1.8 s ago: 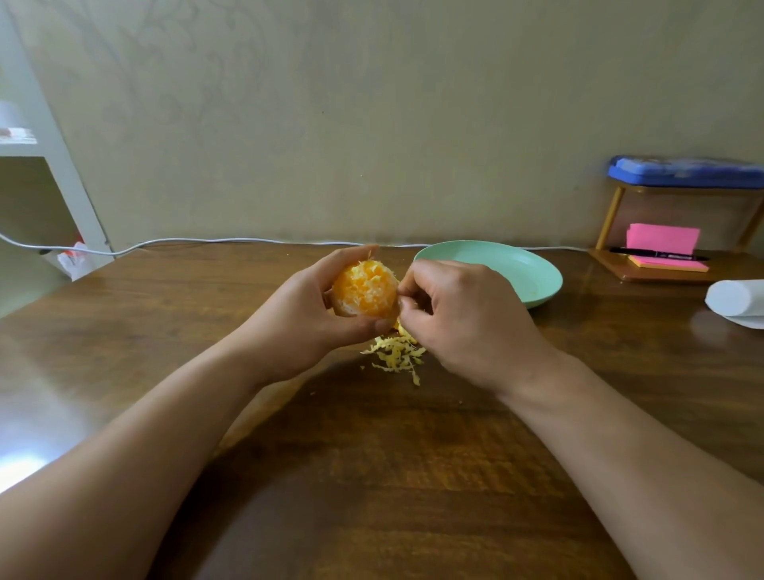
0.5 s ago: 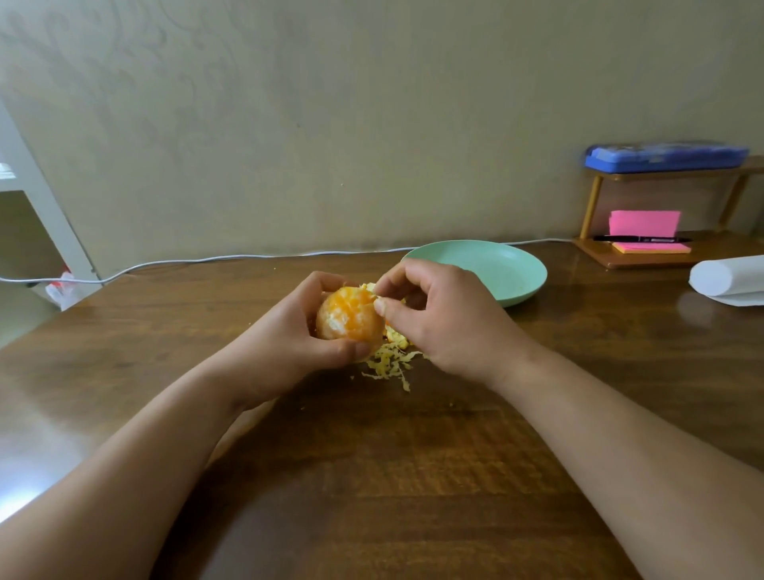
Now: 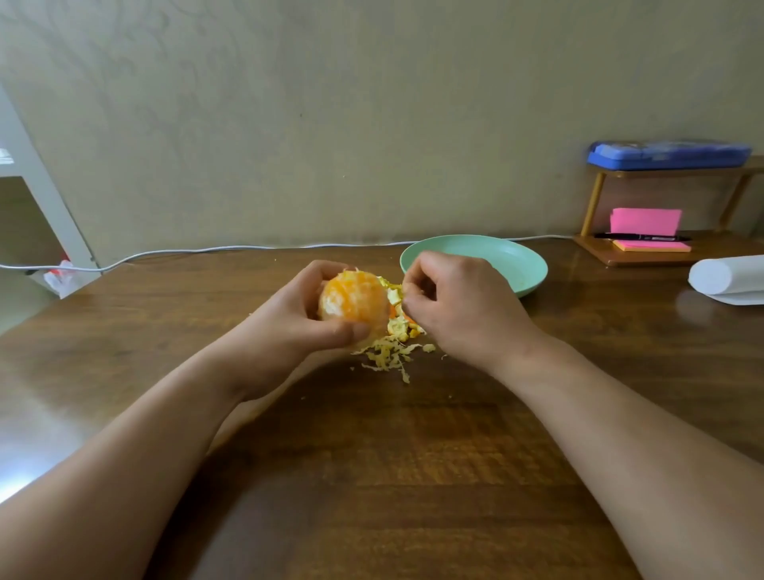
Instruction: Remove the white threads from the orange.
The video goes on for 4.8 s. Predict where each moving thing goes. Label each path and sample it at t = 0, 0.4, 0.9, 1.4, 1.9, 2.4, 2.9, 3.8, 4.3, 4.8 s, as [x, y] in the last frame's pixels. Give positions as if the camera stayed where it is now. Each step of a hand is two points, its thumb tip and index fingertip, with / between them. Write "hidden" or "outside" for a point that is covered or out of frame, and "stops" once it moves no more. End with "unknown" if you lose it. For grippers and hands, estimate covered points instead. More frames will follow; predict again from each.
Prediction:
peeled orange: [353, 300] [343, 292] [349, 299] [339, 275] [352, 275] [358, 274] [363, 274] [361, 275] [342, 282] [353, 290]
left hand: [364, 335]/[357, 281] [345, 315]/[349, 274] [377, 325]/[350, 286] [336, 265]/[354, 266] [343, 277]/[350, 264] [374, 300]/[346, 253] [371, 296]/[351, 254] [353, 273]/[351, 260] [328, 266]/[349, 273] [354, 292]/[347, 269]
right hand: [410, 289]/[415, 302] [380, 288]/[380, 284] [381, 302]/[384, 309] [394, 281]/[390, 285] [385, 279]/[392, 289] [392, 291]/[393, 304] [397, 290]/[404, 304] [401, 287]/[399, 299] [412, 290]/[391, 300] [388, 287]/[389, 291]

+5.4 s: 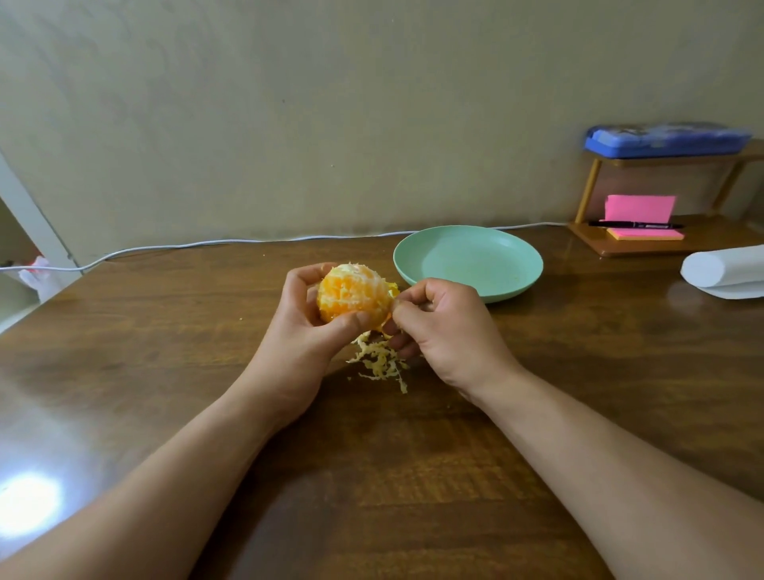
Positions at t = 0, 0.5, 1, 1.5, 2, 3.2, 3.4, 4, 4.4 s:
peeled orange: [353, 297] [348, 294] [352, 294] [354, 298] [348, 295] [311, 280] [333, 288] [341, 298] [351, 304]
left hand: [371, 320]/[338, 271] [351, 305]/[338, 275] [370, 313]/[338, 272] [343, 294]/[354, 287] [328, 282]/[357, 275] [289, 258]/[326, 280] [318, 264]/[336, 277] [332, 266]/[348, 276] [344, 269]/[363, 286]
right hand: [396, 306]/[391, 311] [392, 297]/[386, 304] [388, 306]/[388, 308] [394, 308]/[391, 310] [396, 300]/[392, 303] [391, 314]/[389, 323] [396, 317]/[390, 320] [371, 316]/[372, 309] [381, 316]/[386, 325]

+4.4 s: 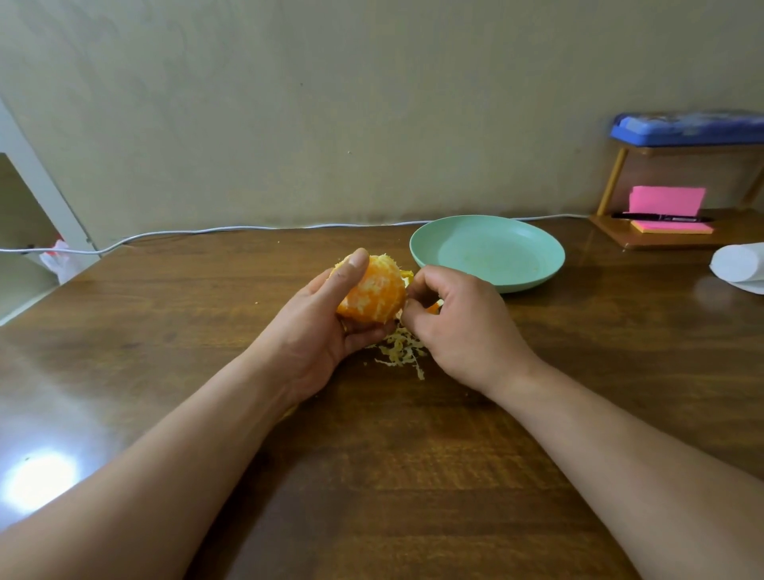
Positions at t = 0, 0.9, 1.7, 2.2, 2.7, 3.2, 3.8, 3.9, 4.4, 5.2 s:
peeled orange: [369, 288] [356, 288] [364, 292] [352, 286] [357, 290] [361, 295] [363, 296] [363, 297] [358, 294] [364, 289]
left hand: [364, 251]/[381, 271] [344, 242]/[383, 278] [371, 264]/[385, 281] [341, 238]/[389, 282] [354, 241]/[387, 285] [362, 248]/[389, 290] [372, 257]/[382, 279] [375, 259]/[379, 277] [364, 260]/[376, 279] [365, 258]/[375, 277]
right hand: [399, 301]/[405, 310] [392, 299]/[396, 293] [406, 295]/[416, 304] [388, 295]/[392, 281] [382, 303]/[398, 300] [408, 289]/[406, 294] [399, 292]/[402, 292] [399, 294]/[402, 294] [426, 274]/[410, 269] [393, 298]/[405, 299]

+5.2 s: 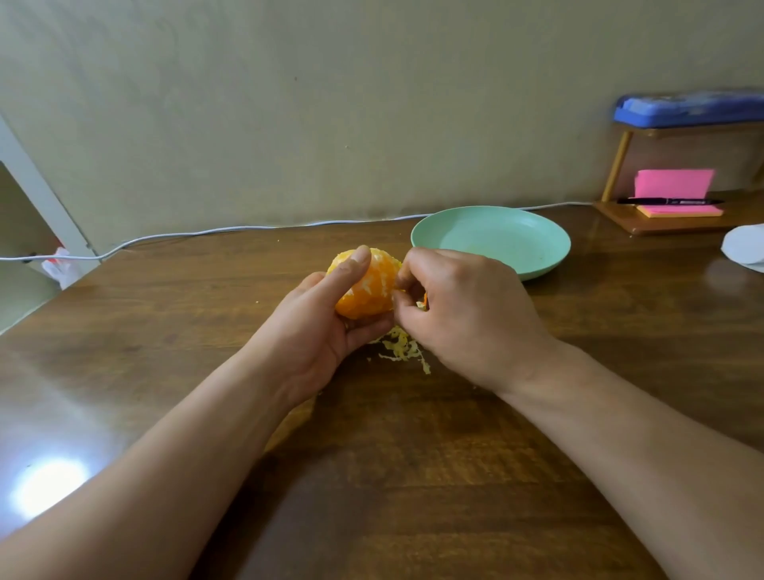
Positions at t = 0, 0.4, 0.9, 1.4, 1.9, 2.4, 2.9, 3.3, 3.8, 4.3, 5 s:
peeled orange: [365, 283] [367, 281] [364, 280] [370, 282] [369, 283] [355, 274] [362, 278] [369, 289] [369, 276] [376, 273] [375, 265]
left hand: [366, 250]/[376, 270] [366, 251]/[381, 269] [361, 247]/[375, 266] [387, 265]/[365, 266] [378, 263]/[366, 266] [373, 272]/[356, 257] [386, 304]/[368, 249] [394, 318]/[377, 257] [401, 302]/[364, 250] [384, 280]/[368, 271] [370, 269]/[383, 252]
right hand: [396, 291]/[408, 292] [406, 281]/[417, 287] [396, 291]/[404, 283] [401, 300]/[413, 303] [433, 269]/[425, 280] [403, 282]/[420, 311] [404, 269]/[400, 275] [411, 274]/[407, 286] [394, 276]/[393, 269] [397, 279]/[402, 245] [414, 264]/[413, 247]

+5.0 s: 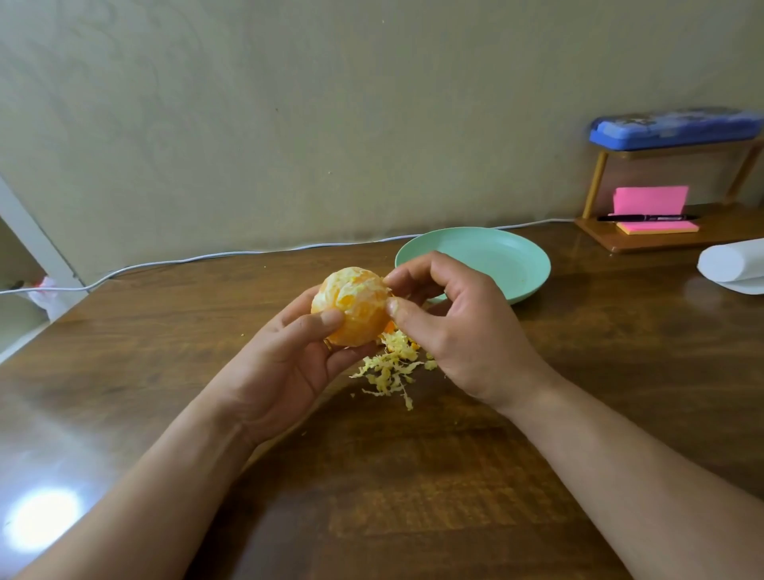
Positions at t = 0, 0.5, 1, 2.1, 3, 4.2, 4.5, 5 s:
peeled orange: [352, 306] [353, 311] [359, 322] [358, 317] [350, 321] [360, 319] [360, 320] [353, 320]
left hand: [345, 315]/[362, 287] [350, 331]/[357, 288] [358, 338]/[363, 299] [353, 335]/[358, 296] [361, 336]/[349, 299] [362, 316]/[359, 303] [363, 315]/[364, 307] [366, 326]/[347, 299]
right hand: [390, 304]/[389, 288] [387, 304]/[388, 295] [397, 306]/[399, 310] [412, 300]/[414, 307] [376, 325]/[380, 320] [391, 312]/[392, 312] [398, 306]/[395, 307] [387, 321]/[386, 316]

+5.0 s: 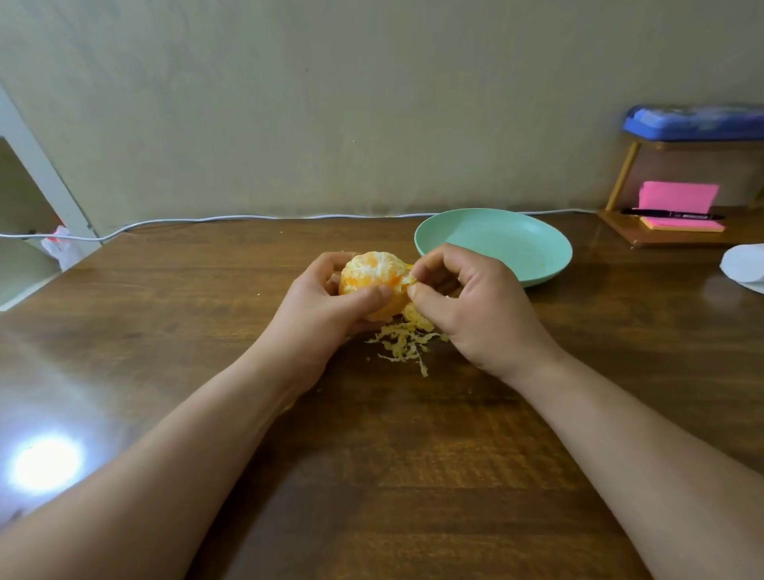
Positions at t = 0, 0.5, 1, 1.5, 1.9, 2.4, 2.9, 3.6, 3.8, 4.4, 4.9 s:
peeled orange: [375, 285] [368, 269] [376, 282] [379, 286] [378, 279] [377, 284] [377, 287] [377, 285] [376, 289] stops
left hand: [388, 291]/[369, 264] [360, 275]/[368, 252] [376, 293]/[376, 258] [383, 297]/[381, 261] [374, 286]/[381, 259] [379, 289]/[379, 262] [396, 307]/[369, 256] [393, 318]/[373, 246] [394, 324]/[378, 250] [396, 318]/[374, 255] [397, 324]/[377, 255]
right hand: [411, 287]/[411, 282] [422, 277]/[414, 281] [408, 273]/[414, 273] [416, 286]/[420, 291] [437, 258]/[429, 271] [424, 273]/[416, 272] [402, 290]/[402, 265] [400, 295]/[419, 294] [398, 298]/[418, 299] [406, 294]/[412, 293] [399, 299]/[416, 303]

